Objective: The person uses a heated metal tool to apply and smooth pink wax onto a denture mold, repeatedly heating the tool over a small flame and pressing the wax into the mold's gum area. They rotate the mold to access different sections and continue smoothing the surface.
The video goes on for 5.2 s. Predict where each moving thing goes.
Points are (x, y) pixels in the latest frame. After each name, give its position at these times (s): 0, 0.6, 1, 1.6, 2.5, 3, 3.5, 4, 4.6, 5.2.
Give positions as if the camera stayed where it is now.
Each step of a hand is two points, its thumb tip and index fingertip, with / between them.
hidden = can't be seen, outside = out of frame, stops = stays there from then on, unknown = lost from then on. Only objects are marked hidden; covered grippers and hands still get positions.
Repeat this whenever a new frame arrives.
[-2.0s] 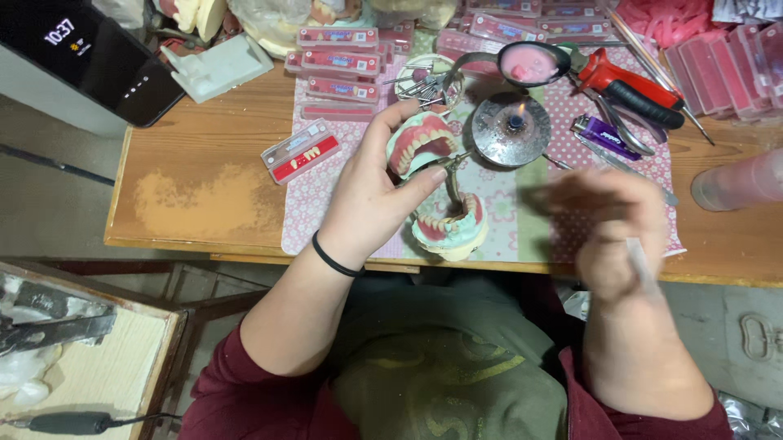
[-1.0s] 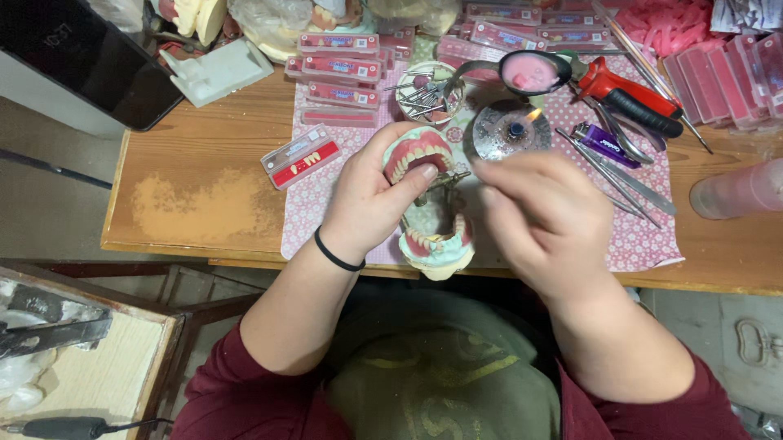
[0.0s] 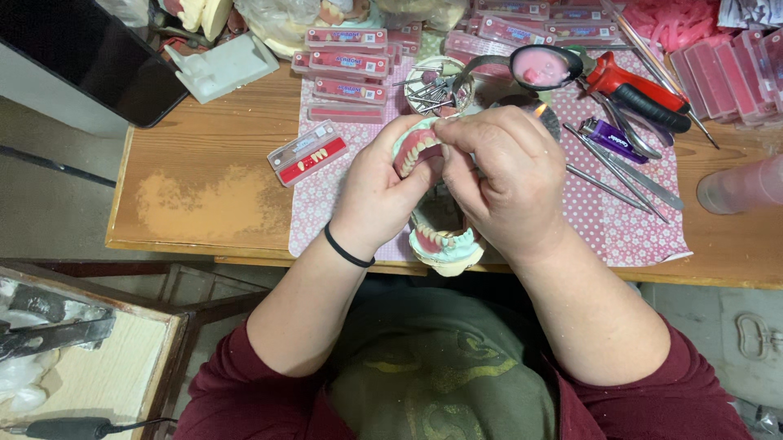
denture molds on hinged metal articulator: (436, 199) (437, 200) (438, 201) (439, 200) (446, 193) (473, 187) (469, 190) stops
metal wax spatula with round handle: (599, 185) (599, 185) (599, 185) (599, 185) (600, 180) (640, 180) (620, 145) (608, 140) (611, 144) (654, 116)
small artificial tooth: hidden hidden hidden (453, 125) (557, 195) stops
left hand: (442, 157)/(431, 121) (442, 161)/(432, 121) (445, 160)/(430, 120) (445, 163)/(432, 124) (442, 186)/(444, 125) (446, 198)/(457, 117) (451, 195)/(450, 124) (446, 193)/(440, 127) (452, 193)/(447, 130) (453, 193)/(445, 136)
right hand: (449, 138)/(442, 131) (447, 139)/(439, 129) (445, 136)/(437, 135) (474, 118)/(468, 129) (621, 193)/(611, 182) (653, 200)/(609, 176) (616, 142)/(587, 123) (623, 143)/(598, 130) (624, 143)/(603, 131) (671, 113)/(647, 102)

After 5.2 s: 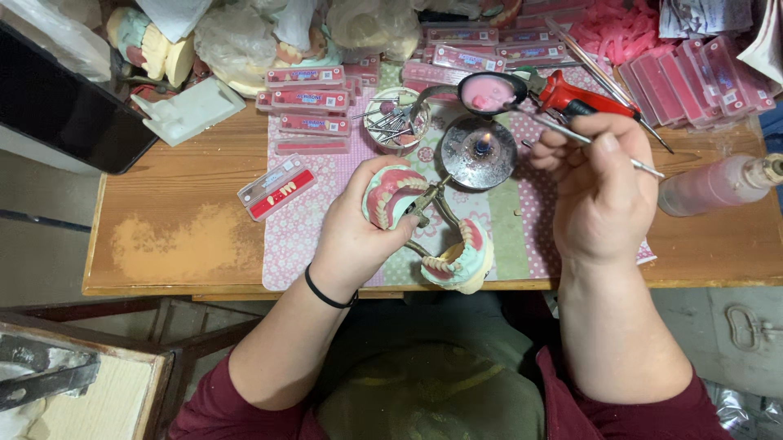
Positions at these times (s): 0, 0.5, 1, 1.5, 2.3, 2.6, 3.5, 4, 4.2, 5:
metal wax spatula with round handle: (585, 141) (568, 135) (565, 136) (564, 135) (552, 153) (552, 153) (479, 211) (442, 243) (441, 242) (458, 232)
right hand: (602, 136)/(582, 125) (579, 134)/(562, 122) (579, 133)/(561, 122) (583, 133)/(561, 123) (578, 157)/(555, 148) (578, 159)/(555, 148) (495, 207)/(475, 197) (450, 261)/(437, 238) (450, 265)/(434, 239) (471, 245)/(449, 226)

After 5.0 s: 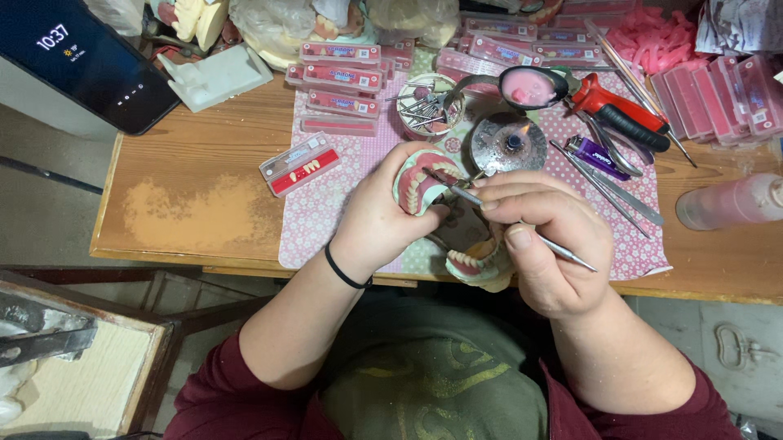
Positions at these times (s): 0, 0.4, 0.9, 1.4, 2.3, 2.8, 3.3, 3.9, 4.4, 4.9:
metal wax spatula with round handle: (508, 218) (514, 213) (512, 213) (509, 218) (637, 133) (633, 140) (539, 234) (508, 228) (640, 140) (634, 139)
right hand: (518, 232)/(492, 213) (524, 222)/(494, 207) (523, 221)/(495, 206) (520, 230)/(492, 211) (647, 130)/(629, 119) (632, 139)/(616, 127) (539, 243)/(509, 218) (508, 240)/(481, 210) (653, 137)/(630, 123) (632, 134)/(621, 125)

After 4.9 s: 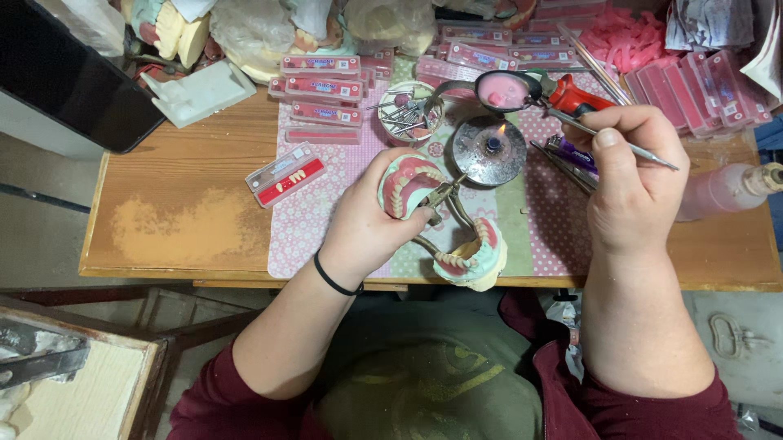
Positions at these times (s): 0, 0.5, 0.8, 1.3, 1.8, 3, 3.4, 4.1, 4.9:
denture molds on hinged metal articulator: (443, 215) (441, 214) (436, 216) (434, 213) (436, 212) (427, 170) stops
metal wax spatula with round handle: (602, 136) (593, 174) (566, 184) (556, 183) stops
small artificial tooth: (524, 211) (524, 211) (524, 211) (529, 199) (552, 189) (514, 230) (515, 230) (577, 184) (567, 184)
left hand: (427, 213)/(415, 159) (427, 214)/(411, 155) (425, 210)/(425, 155) (425, 203)/(428, 143) (426, 207)/(427, 144) (495, 237)/(510, 233) (497, 231)/(503, 233) (499, 77)/(509, 77) (442, 77)/(445, 61)
right hand: (604, 131)/(593, 123) (570, 198)/(576, 161) (564, 195)/(560, 187) (535, 199)/(530, 195) (557, 189)/(549, 182) (515, 241)/(518, 233) (526, 226)/(527, 220) (585, 189)/(585, 183) (573, 182)/(580, 185)

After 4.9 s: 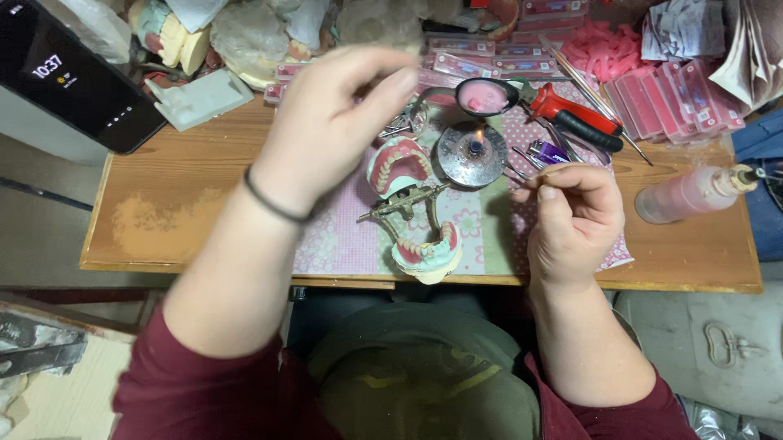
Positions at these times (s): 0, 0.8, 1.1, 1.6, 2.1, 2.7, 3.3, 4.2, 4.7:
denture molds on hinged metal articulator: (412, 208) (418, 223) (416, 228) stops
small artificial tooth: (538, 182) (466, 196) (428, 223) (430, 230) (431, 226) (429, 220) (428, 210) (429, 217) (429, 219)
left hand: (413, 80)/(421, 67) (420, 205)/(412, 163) (429, 208)/(418, 171) (435, 211)/(423, 177) (433, 208)/(425, 174) (433, 204)/(425, 171) (421, 206)/(420, 168) (426, 203)/(423, 172) (426, 202)/(426, 173)
right hand: (547, 182)/(553, 184) (468, 214)/(475, 212) (427, 240)/(432, 235) (424, 237)/(428, 240) (430, 237)/(432, 236) (430, 227)/(432, 226) (425, 217)/(432, 219) (424, 219)/(432, 225) (430, 213)/(432, 225)

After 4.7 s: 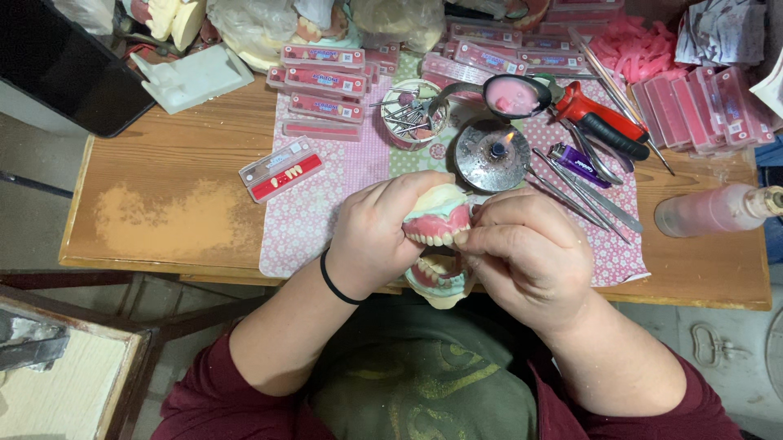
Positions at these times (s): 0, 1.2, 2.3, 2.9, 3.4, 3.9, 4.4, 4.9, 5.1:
small artificial tooth: (456, 235) (456, 231) (455, 235) (453, 230) (454, 230) (453, 230) (452, 216) stops
left hand: (448, 211)/(451, 180) (447, 214)/(447, 178) (448, 216)/(450, 183) (455, 225)/(447, 178) (447, 216)/(449, 179) (446, 214)/(448, 180) (434, 212)/(444, 169) stops
right hand: (458, 229)/(459, 242) (454, 229)/(456, 240) (460, 230)/(459, 247) (457, 238)/(464, 239) (453, 231)/(457, 239) (454, 227)/(458, 240) (453, 215)/(465, 221) (450, 219)/(458, 222) (450, 219)/(458, 222)

